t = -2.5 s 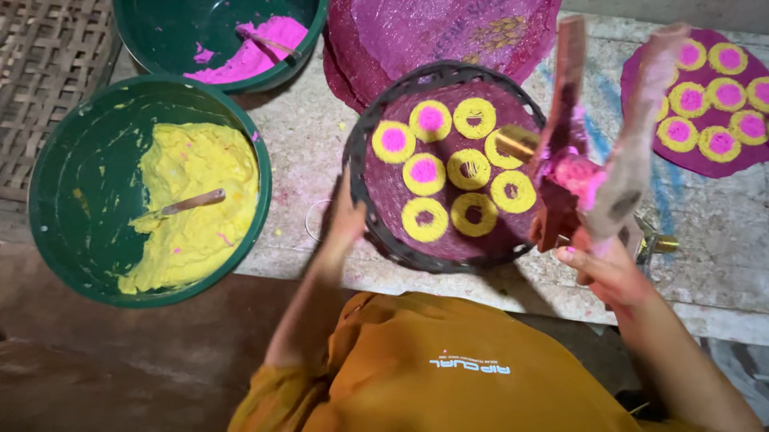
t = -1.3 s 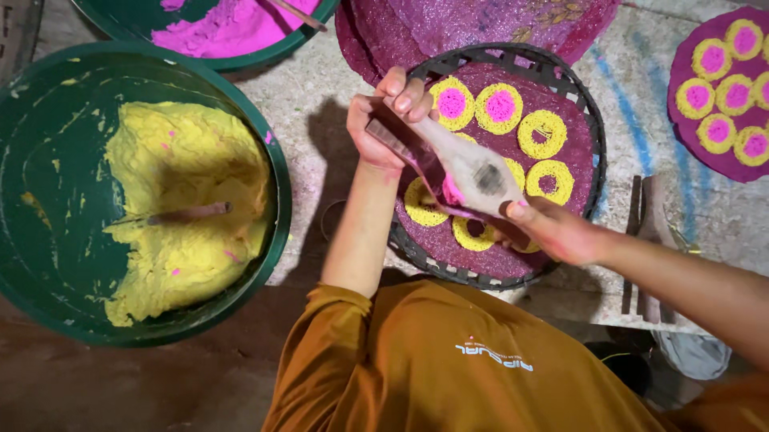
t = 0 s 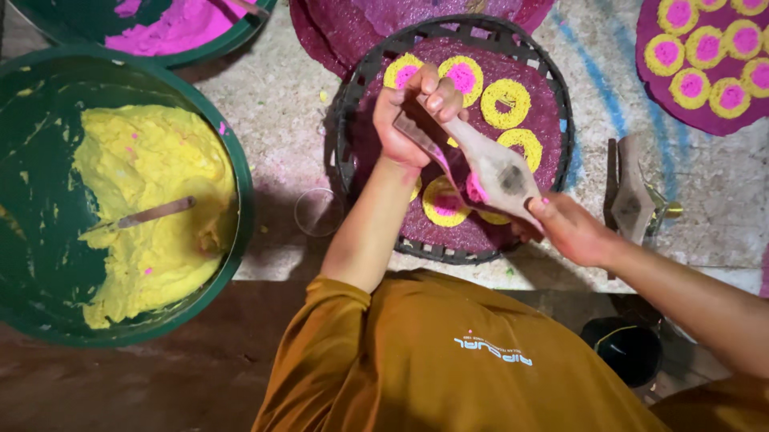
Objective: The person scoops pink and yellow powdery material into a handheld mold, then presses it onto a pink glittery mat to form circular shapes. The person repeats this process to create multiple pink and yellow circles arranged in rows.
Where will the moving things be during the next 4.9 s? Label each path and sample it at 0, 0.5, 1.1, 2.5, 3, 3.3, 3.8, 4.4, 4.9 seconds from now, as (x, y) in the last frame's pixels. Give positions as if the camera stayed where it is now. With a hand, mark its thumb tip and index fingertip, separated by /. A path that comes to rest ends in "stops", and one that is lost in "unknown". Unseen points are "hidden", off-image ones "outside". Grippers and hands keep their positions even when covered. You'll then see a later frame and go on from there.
wooden dough press with pink dough and brass nozzle: (493, 174) (507, 141) (538, 167) (563, 136) (550, 84) (534, 80) (599, 37) (556, 80) (589, 82)
dark red round mat with dough circles: (463, 150) (463, 150) (463, 150) (463, 150) (463, 150) (463, 150) (463, 150) (463, 150) (439, 171)
round black woven tray: (454, 140) (454, 140) (454, 140) (454, 140) (454, 140) (454, 140) (454, 140) (451, 153) (434, 165)
left hand: (402, 92)/(426, 91) (419, 50)/(438, 57) (445, 76)/(466, 75) (491, 39)/(503, 52) outside outside outside (357, 146)/(348, 127) (328, 138)/(322, 133)
right hand: (542, 200)/(523, 223) (551, 164)/(532, 198) (584, 194)/(545, 226) (593, 164)/(581, 199) (582, 109)/(566, 140) (563, 103)/(551, 135) (618, 78)/(588, 112) (554, 116)/(582, 109) (522, 140)/(544, 130)

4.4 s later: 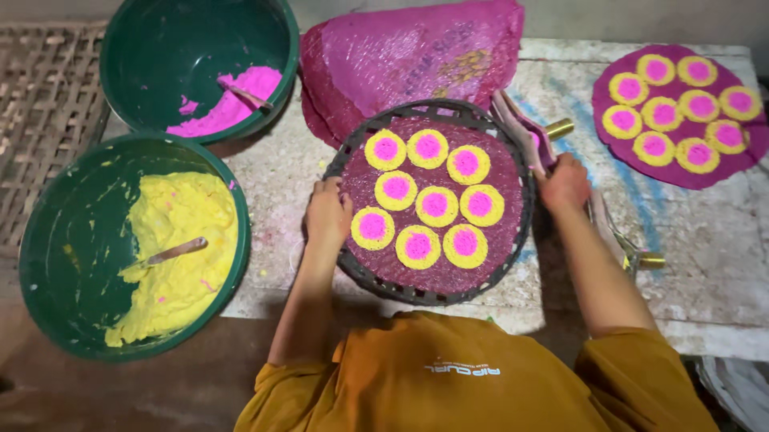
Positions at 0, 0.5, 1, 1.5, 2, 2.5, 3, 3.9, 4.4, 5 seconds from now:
wooden dough press with pink dough and brass nozzle: (529, 138) (552, 144) stops
dark red round mat with dough circles: (429, 202) (418, 214) (412, 203) (488, 202) (699, 179) (710, 183) (692, 205) stops
round black woven tray: (427, 200) (416, 212) stops
bright pink round mat: hidden hidden hidden hidden hidden hidden hidden (438, 24) (417, 160) (418, 213)
darker magenta round mat: hidden hidden hidden hidden hidden hidden hidden hidden (501, 60) (513, 167)
left hand: (345, 196)/(339, 181) (329, 192)/(324, 188) (331, 205)/(335, 187) (420, 178)/(434, 157) (641, 133)/(659, 119) (625, 149)/(637, 133) (440, 213)/(441, 194) (352, 228)/(354, 211) (315, 204)/(345, 192) (353, 210)/(321, 186)
right hand: (533, 169)/(559, 162) (498, 190)/(518, 181) (499, 182)/(507, 179) (591, 165)/(597, 162) outside (768, 222)/outside (575, 186)/(580, 169) outside (474, 213)/(442, 197) (490, 204)/(495, 173)

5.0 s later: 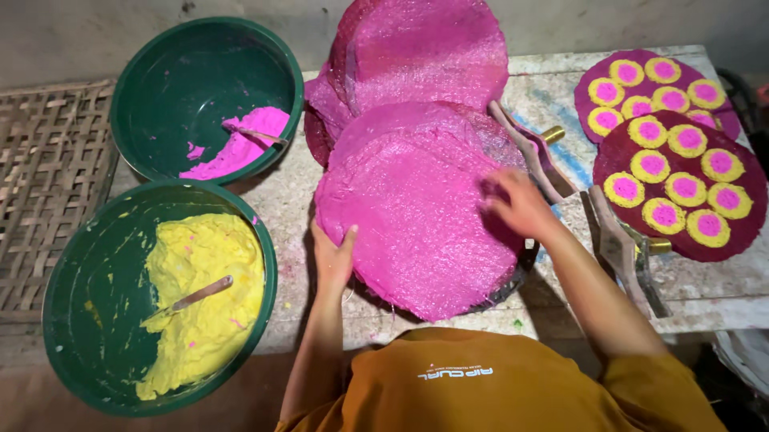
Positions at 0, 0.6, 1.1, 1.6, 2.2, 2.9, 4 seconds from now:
bright pink round mat: (418, 222) (415, 218) (362, 212) (263, 191) (425, 222) (425, 212) (423, 202)
darker magenta round mat: (463, 122) (463, 122) (463, 122) (434, 190) (454, 119) (467, 118) (469, 166)
left hand: (354, 228)/(321, 209) (348, 238)/(330, 217) (293, 228)/(283, 200) (262, 168)/(249, 127) (345, 215)/(333, 196) (364, 237)/(334, 213) (362, 244)/(347, 231)
right hand: (486, 203)/(486, 173) (453, 167)/(468, 147) (447, 167)/(452, 172) (493, 183)/(507, 168) (489, 195)/(496, 174) (483, 171)/(494, 142) (452, 149)/(459, 126)

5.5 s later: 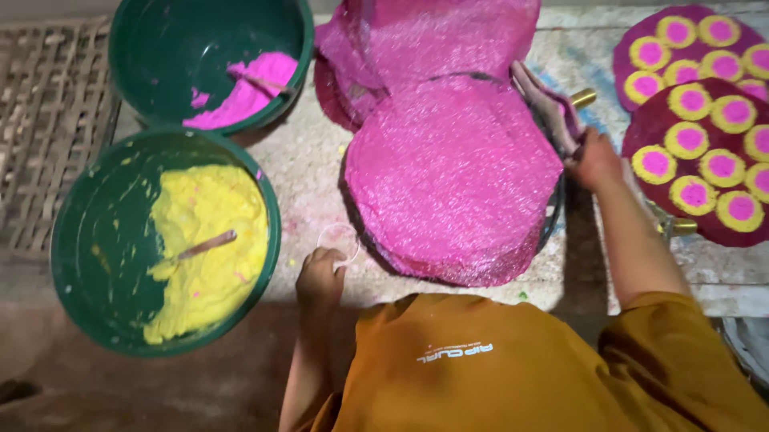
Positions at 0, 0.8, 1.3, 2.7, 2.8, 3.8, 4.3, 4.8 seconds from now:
wooden dough press with pink dough and brass nozzle: (553, 116) (426, 299) outside (162, 234) (123, 227) (101, 112) (93, 109) (95, 117)
thin white ring: (339, 244) (402, 240) stops
wooden spatula with pink dough: (262, 82) (262, 82) (262, 82) (262, 82) (262, 82) (221, 86) (226, 130) (206, 116)
left hand: (344, 267)/(342, 258) (414, 297)/(414, 263) (359, 424)/(376, 390) (191, 252)/(171, 231) (153, 240)/(135, 217) (130, 121)/(107, 109) (120, 116)/(101, 104) (128, 124)/(106, 113)
right hand: (565, 162)/(588, 132) (502, 325)/(480, 294) outside/(440, 391) (212, 233)/(199, 208) (163, 250)/(136, 226) (227, 78)/(234, 79) (229, 137)/(231, 133) (212, 121)/(217, 115)

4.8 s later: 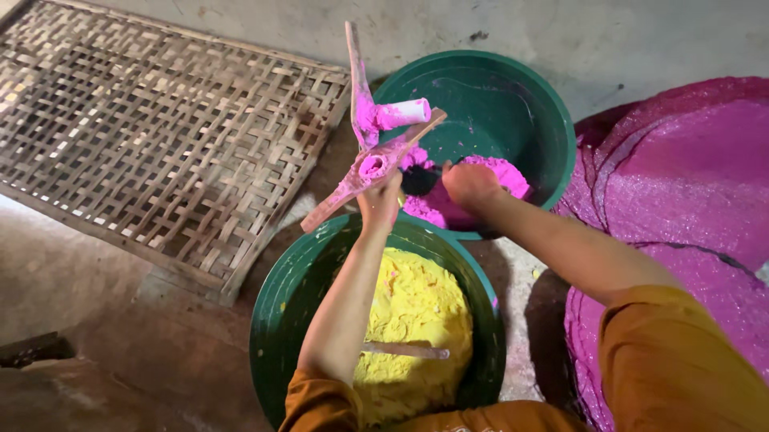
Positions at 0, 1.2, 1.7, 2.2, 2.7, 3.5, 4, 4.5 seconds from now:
wooden dough press with pink dough and brass nozzle: (373, 154) (407, 323) (408, 348) (411, 349) (406, 345) (360, 297) (346, 249) (356, 312)
wooden spatula with pink dough: (435, 168) (532, 336) (519, 352) (512, 334) (510, 354) (445, 265) (450, 252) (460, 215)
left hand: (398, 169)/(385, 154) (421, 346)/(404, 294) (424, 364)/(408, 308) (430, 372)/(424, 331) (419, 365)/(400, 321) (360, 286)/(336, 262) (360, 290)/(357, 257) (361, 379)/(366, 331)
right hand: (456, 182)/(456, 175) (526, 403)/(496, 383) (502, 427)/(481, 398) (483, 409)/(474, 389) (472, 413)/(467, 403) (483, 348)/(469, 314) (500, 336)/(481, 304) (503, 284)/(486, 249)

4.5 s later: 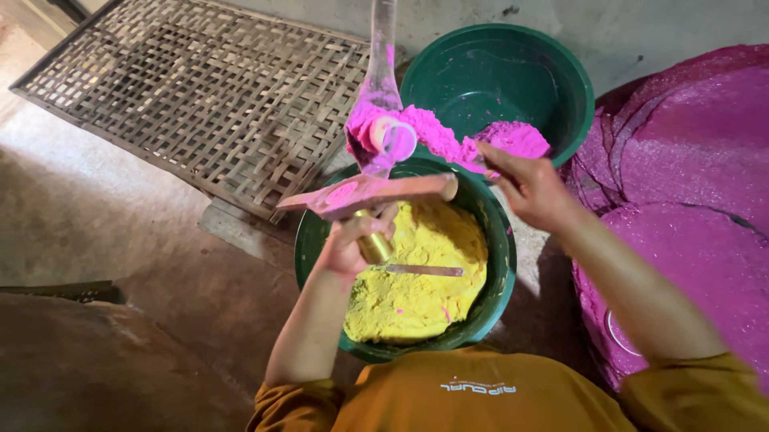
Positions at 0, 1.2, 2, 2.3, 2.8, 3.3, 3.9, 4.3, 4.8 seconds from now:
wooden dough press with pink dough and brass nozzle: (373, 174) (579, 308) outside outside outside outside outside outside outside
thin white ring: (625, 332) (625, 332) (625, 332) (625, 332) (625, 332) (625, 332) (625, 332) (643, 332) (636, 266)
wooden spatula with pink dough: (469, 156) (566, 164) stops
left hand: (372, 227)/(379, 195) (546, 321)/(544, 299) outside (749, 266)/(765, 248) (660, 243)/(676, 240) (671, 235)/(683, 240) (673, 245)/(696, 246) (728, 361)/(731, 281) (718, 296)/(678, 222)
right hand: (493, 172)/(479, 137) (693, 360)/(706, 315) outside outside outside outside outside outside outside

